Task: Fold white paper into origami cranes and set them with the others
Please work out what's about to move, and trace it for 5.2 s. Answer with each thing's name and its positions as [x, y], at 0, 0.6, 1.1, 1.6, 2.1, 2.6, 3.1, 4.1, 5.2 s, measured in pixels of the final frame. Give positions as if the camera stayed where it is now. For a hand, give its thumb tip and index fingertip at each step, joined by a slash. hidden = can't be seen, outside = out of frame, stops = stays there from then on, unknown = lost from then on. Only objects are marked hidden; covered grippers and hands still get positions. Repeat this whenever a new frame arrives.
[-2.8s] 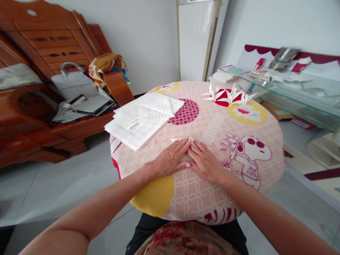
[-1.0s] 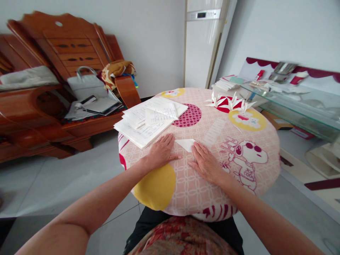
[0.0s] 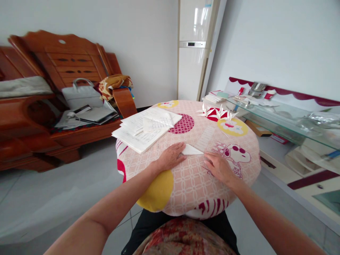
partly folded white origami paper: [191, 150] [188, 145] stops
left hand: [186, 157]/[186, 146] [186, 150]/[184, 150] [185, 150]/[186, 148] stops
right hand: [205, 161]/[201, 157] [193, 150]/[190, 152] [190, 150]/[189, 151] [190, 149]/[189, 152] [191, 147]/[190, 150] [191, 146]/[192, 149] [191, 147]/[192, 149] [190, 146]/[191, 149] [189, 148]/[189, 150]

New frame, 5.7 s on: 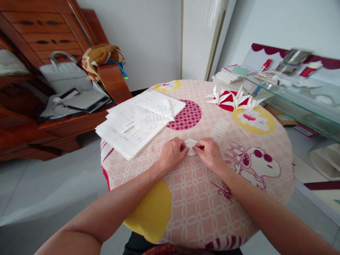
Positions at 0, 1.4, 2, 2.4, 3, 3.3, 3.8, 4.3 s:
partly folded white origami paper: [191, 147] [192, 146] [192, 146] [190, 147] [191, 147] [192, 140] [196, 141] [193, 143]
left hand: [186, 148]/[184, 151] [186, 152]/[190, 152] [186, 154]/[190, 152] [180, 158]/[184, 158] [190, 142]/[189, 143] [193, 137]/[188, 138] [198, 140]/[192, 140] [197, 143]/[194, 131]

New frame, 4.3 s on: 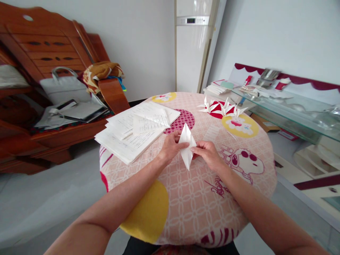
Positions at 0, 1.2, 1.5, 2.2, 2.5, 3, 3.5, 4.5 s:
partly folded white origami paper: [187, 146] [193, 161] stops
left hand: [191, 145]/[188, 136] [188, 162]/[194, 163] [188, 164]/[193, 167] [189, 169]/[192, 166] [190, 169]/[192, 167] [189, 166]/[191, 166] [186, 166]/[185, 168] [185, 164]/[185, 167]
right hand: [191, 149]/[192, 151] [191, 155]/[194, 157] [198, 158]/[195, 163] [196, 167]/[194, 169] [195, 167]/[195, 169] [196, 164]/[194, 168] stops

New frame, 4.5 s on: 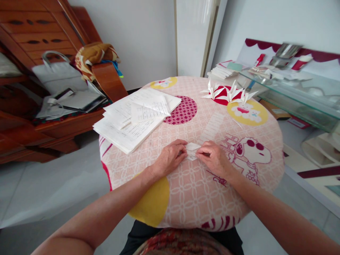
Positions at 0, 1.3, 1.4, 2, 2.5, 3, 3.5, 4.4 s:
left hand: [186, 154]/[186, 157] [186, 152]/[185, 157] [186, 152]/[185, 157] [186, 153]/[192, 153] [190, 155]/[192, 157] [189, 155]/[191, 156] [184, 157]/[187, 159] [189, 156]/[189, 156]
right hand: [197, 154]/[196, 157] [197, 152]/[199, 158] [197, 152]/[199, 158] [196, 151]/[198, 156] [198, 153]/[198, 154] [203, 151]/[202, 152] [199, 157]/[198, 161] [194, 157]/[195, 157]

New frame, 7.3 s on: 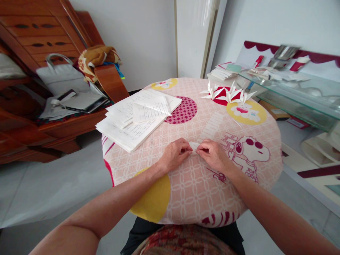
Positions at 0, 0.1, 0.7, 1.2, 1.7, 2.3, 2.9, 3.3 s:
left hand: [189, 152]/[191, 154] [190, 152]/[192, 154] [186, 151]/[187, 154] [186, 152]/[185, 155] [186, 151]/[184, 155] [187, 153]/[194, 154] stops

